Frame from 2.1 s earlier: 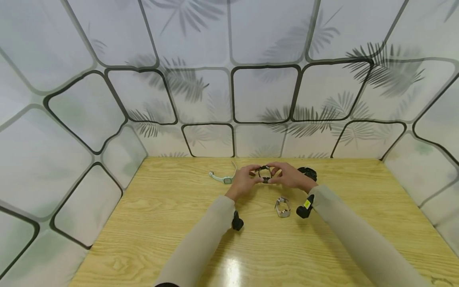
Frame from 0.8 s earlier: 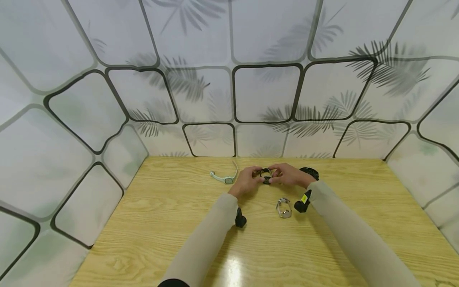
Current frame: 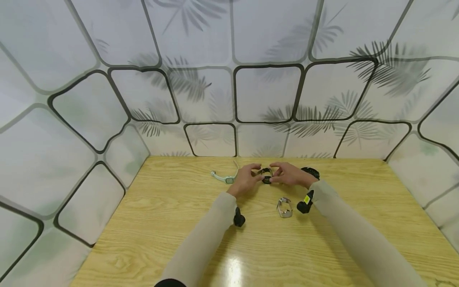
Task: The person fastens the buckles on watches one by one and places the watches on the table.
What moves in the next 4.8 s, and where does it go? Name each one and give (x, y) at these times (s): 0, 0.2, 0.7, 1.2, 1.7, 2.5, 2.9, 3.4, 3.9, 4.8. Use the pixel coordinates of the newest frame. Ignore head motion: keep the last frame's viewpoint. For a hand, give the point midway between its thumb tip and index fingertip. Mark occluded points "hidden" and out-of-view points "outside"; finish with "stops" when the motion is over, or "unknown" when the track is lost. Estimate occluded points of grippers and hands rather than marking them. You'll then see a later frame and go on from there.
left hand: (262, 170) (261, 166) (253, 164) (242, 164) (228, 165) (216, 169) (215, 172) (218, 173) (219, 175) (223, 177)
right hand: (269, 172) (271, 171) (272, 169) (271, 169) (265, 169) (248, 167) (240, 167) (235, 170) (234, 172) (233, 174)

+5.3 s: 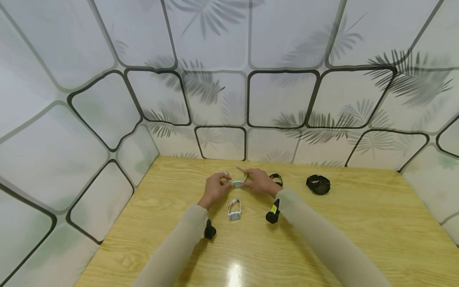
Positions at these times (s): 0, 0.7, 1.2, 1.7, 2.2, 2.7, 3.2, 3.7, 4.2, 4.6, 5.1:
mint green watch: (237, 183) (239, 183) (238, 183) (237, 183) (237, 183) (239, 184) (240, 184) (240, 185) (238, 188) (238, 192) (238, 195)
right hand: (241, 178) (242, 178) (242, 176) (241, 175) (242, 172) (244, 170) (246, 165) (246, 168) (245, 170) (244, 174) (244, 178)

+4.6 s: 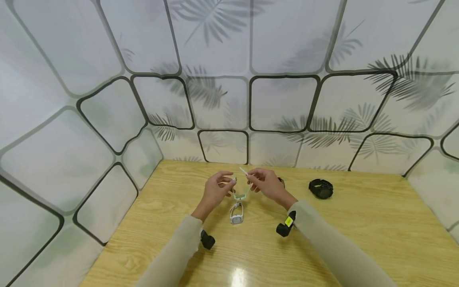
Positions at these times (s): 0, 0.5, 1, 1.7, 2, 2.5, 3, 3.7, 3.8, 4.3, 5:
right hand: (246, 177) (246, 181) (247, 183) (246, 183) (246, 183) (245, 183) (245, 184) stops

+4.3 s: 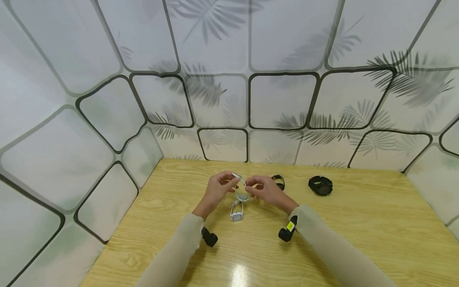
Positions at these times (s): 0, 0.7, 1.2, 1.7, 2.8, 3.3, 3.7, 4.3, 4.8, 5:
mint green watch: (242, 193) (244, 193) (241, 190) (239, 186) stops
right hand: (245, 186) (244, 185) (245, 181) (246, 173) (243, 175) (245, 172) (248, 170) stops

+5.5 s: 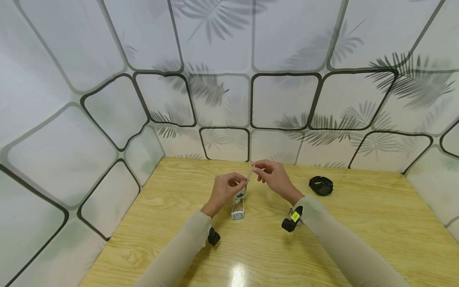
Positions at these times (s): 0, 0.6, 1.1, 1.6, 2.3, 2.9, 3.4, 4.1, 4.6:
right hand: (253, 168) (251, 167) (249, 170) (248, 172) (249, 176) (248, 181) stops

